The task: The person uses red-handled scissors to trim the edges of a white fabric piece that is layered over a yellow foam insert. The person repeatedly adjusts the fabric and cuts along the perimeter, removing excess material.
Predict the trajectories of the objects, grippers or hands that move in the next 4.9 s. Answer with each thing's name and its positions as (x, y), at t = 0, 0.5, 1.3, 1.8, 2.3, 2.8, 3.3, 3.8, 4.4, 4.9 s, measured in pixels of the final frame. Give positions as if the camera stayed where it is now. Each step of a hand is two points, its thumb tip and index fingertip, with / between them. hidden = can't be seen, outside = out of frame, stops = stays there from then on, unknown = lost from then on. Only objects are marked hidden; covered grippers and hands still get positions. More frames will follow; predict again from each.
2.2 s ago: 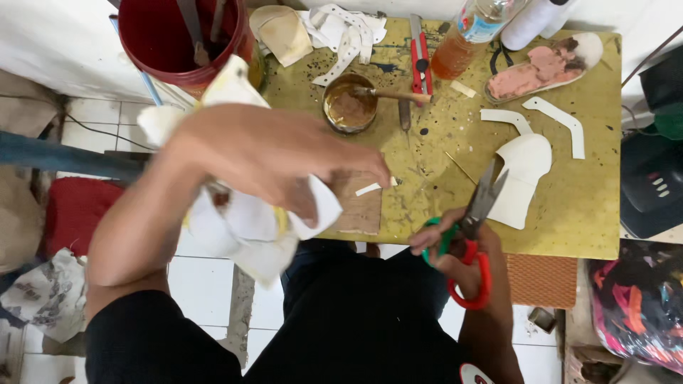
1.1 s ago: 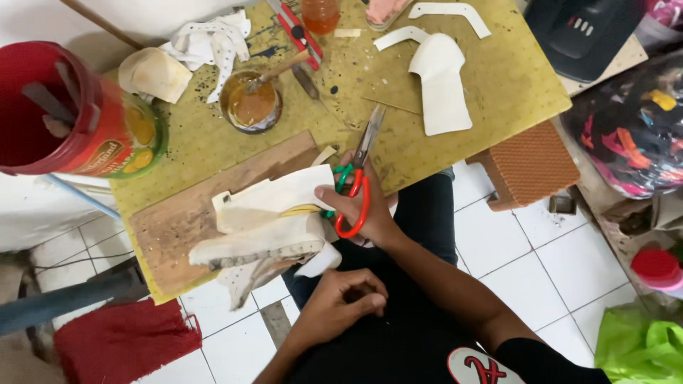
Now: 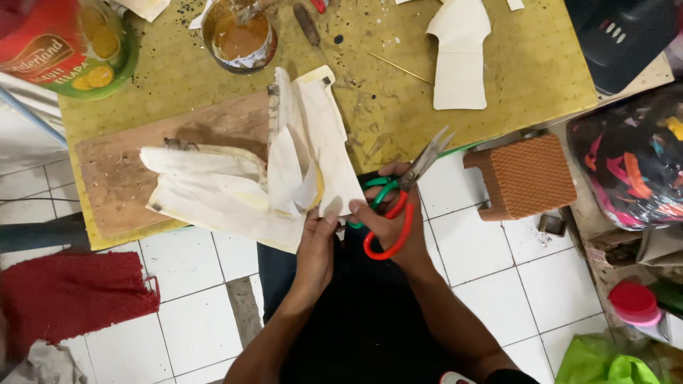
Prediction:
red and green handled scissors: (401, 190) (409, 248) (398, 229) (399, 232) (401, 233) (401, 232) (396, 224) (399, 229) (399, 223) (399, 221)
white fabric shoe upper with yellow foam: (272, 176) (296, 171) (291, 157) (291, 159) (292, 157) (297, 158) (296, 156) (301, 160) (306, 165) (307, 165)
left hand: (337, 214)/(338, 204) (372, 198)/(356, 179) (372, 181)/(361, 160) (375, 185)/(358, 161) (377, 182)/(362, 161) (378, 184)/(367, 166) (375, 180)/(367, 162) (378, 182)/(376, 179) (383, 191)/(379, 174) (383, 190)/(380, 175)
right hand: (355, 208)/(383, 178) (401, 263)/(389, 248) (396, 241)/(383, 242) (397, 243)/(384, 242) (394, 244)/(387, 242) (392, 238)/(389, 240) (391, 231)/(383, 236) (389, 233)/(387, 235) (390, 228)/(398, 241) (391, 226)/(397, 239)

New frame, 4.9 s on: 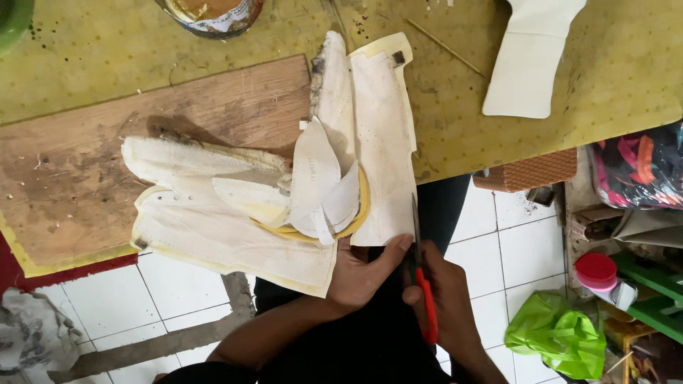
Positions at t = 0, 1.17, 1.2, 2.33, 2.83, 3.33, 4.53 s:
red and green handled scissors: (419, 271) (425, 236) (424, 234) (418, 294) (421, 288) (423, 291) (431, 309)
white fabric shoe upper with yellow foam: (306, 192) (358, 187) (361, 186) (283, 201) (337, 201) (345, 218) (345, 237)
left hand: (406, 238)/(403, 214) (376, 218)/(336, 181) (378, 204)/(335, 167) (336, 232)/(302, 215) (380, 243)/(311, 197) (384, 261)/(317, 225) (389, 274)/(324, 218)
right hand: (415, 294)/(412, 282) (399, 248)/(410, 232) (396, 243)/(411, 230) (420, 345)/(405, 288) (418, 331)/(406, 287) (418, 333)/(402, 270) (424, 338)/(407, 269)

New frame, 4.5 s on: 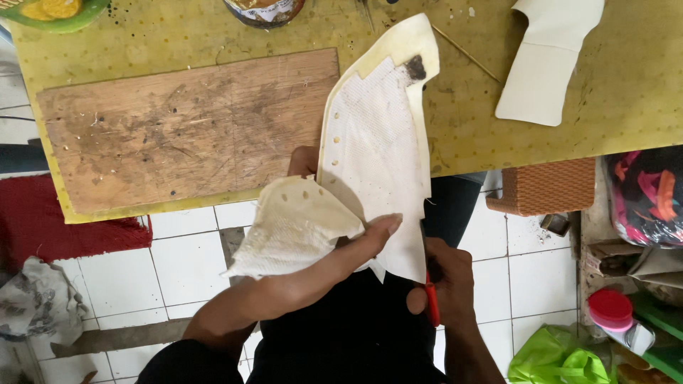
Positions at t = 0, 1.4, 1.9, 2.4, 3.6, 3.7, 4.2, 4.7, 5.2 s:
red and green handled scissors: (430, 290) (438, 316) (437, 316) (436, 317) (436, 313) (436, 313) (445, 323) (440, 316) (446, 323)
white fabric shoe upper with yellow foam: (357, 192) (363, 212) (360, 205) (362, 207) (360, 215) stops
left hand: (394, 224)/(341, 177) (404, 221)/(433, 229) (407, 229)/(407, 220) (403, 232)/(398, 231) (404, 236)/(411, 216) (403, 236)/(406, 217) (408, 238)/(399, 234) (411, 237)/(415, 240) (407, 240)/(397, 215)
right hand: (421, 312)/(411, 255) (410, 288)/(421, 278) (404, 287)/(418, 275) (408, 287)/(414, 266) (411, 292)/(415, 262) (411, 291)/(415, 259) (416, 296)/(413, 266) (412, 288)/(428, 285) (415, 292)/(417, 266)

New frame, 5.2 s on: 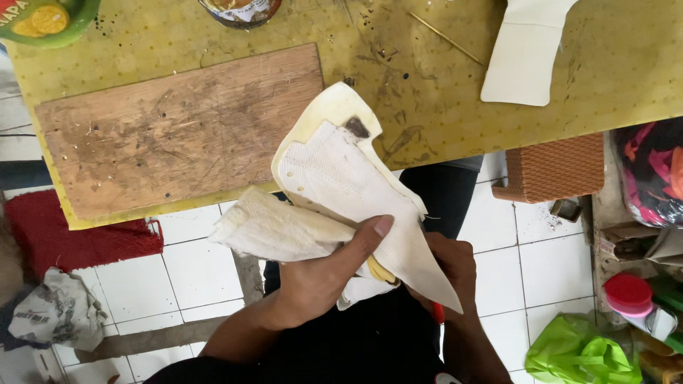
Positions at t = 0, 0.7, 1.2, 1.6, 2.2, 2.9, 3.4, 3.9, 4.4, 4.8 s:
red and green handled scissors: (438, 310) (432, 307) (430, 308) (423, 309) (438, 313) (433, 286) stops
white fabric shoe upper with yellow foam: (339, 205) (345, 215) (347, 215) (349, 216) (342, 204) (361, 224) (363, 227) (370, 233) (368, 240) (374, 253)
left hand: (387, 228)/(377, 205) (397, 235)/(380, 206) (401, 237)/(381, 208) (403, 236)/(387, 214) (384, 226)/(334, 185) (383, 260)/(326, 198) (387, 264)/(328, 202) (389, 270)/(333, 201) (392, 278)/(339, 211) (395, 291)/(344, 220)
right hand: (405, 281)/(409, 256) (401, 282)/(425, 267) (400, 277)/(424, 268) (404, 265)/(417, 263) (395, 290)/(406, 279) (403, 289)/(430, 296) (404, 292)/(424, 295) (406, 292)/(420, 289) (407, 293)/(424, 293) (418, 292)/(438, 297)

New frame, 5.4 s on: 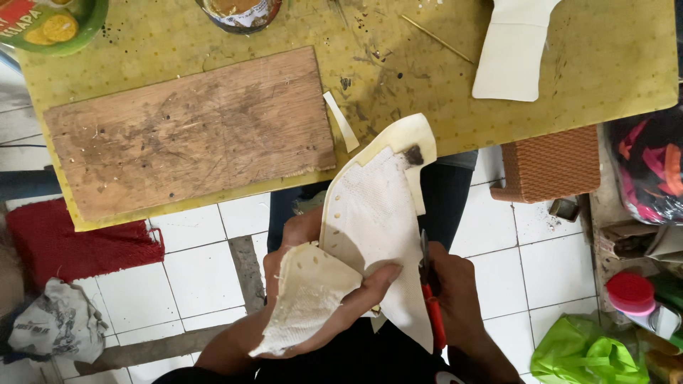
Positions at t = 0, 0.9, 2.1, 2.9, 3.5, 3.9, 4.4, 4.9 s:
red and green handled scissors: (427, 286) (432, 282) (434, 281) (459, 269) (451, 284) (415, 294) (418, 286) (418, 281)
white fabric shoe upper with yellow foam: (361, 237) (375, 251) (380, 262) (363, 252) (345, 288) (337, 284) (346, 279) (345, 277)
long thin cream offcut strip: hidden hidden hidden hidden hidden (335, 194) (331, 199) (349, 198)
left hand: (388, 277)/(341, 212) (394, 289)/(345, 226) (397, 301)/(359, 240) (386, 290)/(346, 240) (344, 247)/(354, 236) (339, 249)/(346, 245) (346, 259)/(350, 243) (346, 255)/(354, 242)
right hand: (406, 287)/(423, 285) (415, 283)/(430, 284) (418, 286)/(424, 275) (417, 312)/(426, 267) (414, 321)/(411, 283) (416, 334)/(386, 278) (417, 330)/(392, 268) (412, 322)/(392, 260)

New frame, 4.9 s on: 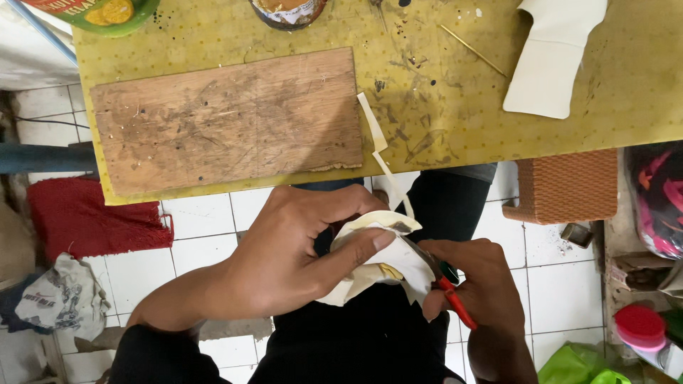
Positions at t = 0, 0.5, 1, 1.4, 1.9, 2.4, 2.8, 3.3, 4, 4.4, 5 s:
red and green handled scissors: (442, 281) (450, 290) (440, 310) (443, 315) (450, 314) (456, 313) hidden hidden hidden hidden (520, 309)
white fabric shoe upper with yellow foam: (384, 261) (374, 300) (388, 288) (384, 295) (385, 304) (384, 305) (387, 304) (390, 301) (392, 305) (394, 310) (380, 300)
long thin cream offcut strip: (395, 187) (435, 257) (416, 217) (414, 204) (414, 221) (407, 221) (369, 193) (410, 216) (392, 206) (406, 222) (491, 260)
left hand: (389, 240)/(394, 230) (406, 274)/(406, 261) (405, 250)/(398, 244) (403, 257)/(391, 245) (410, 264)/(397, 251) (404, 261)/(388, 249) (409, 259)/(387, 251) (410, 256)/(387, 248) (411, 261)/(388, 253) (415, 266)/(393, 258) (378, 297)/(373, 249)
right hand: (436, 319)/(415, 259) (409, 284)/(434, 278) (398, 290)/(418, 282) (402, 288)/(427, 289) (414, 269)/(430, 277) (410, 275)/(441, 281) (420, 276)/(443, 282) (429, 265)/(427, 264) (422, 262)/(436, 280) (425, 261)/(431, 264) (420, 322)/(480, 288)

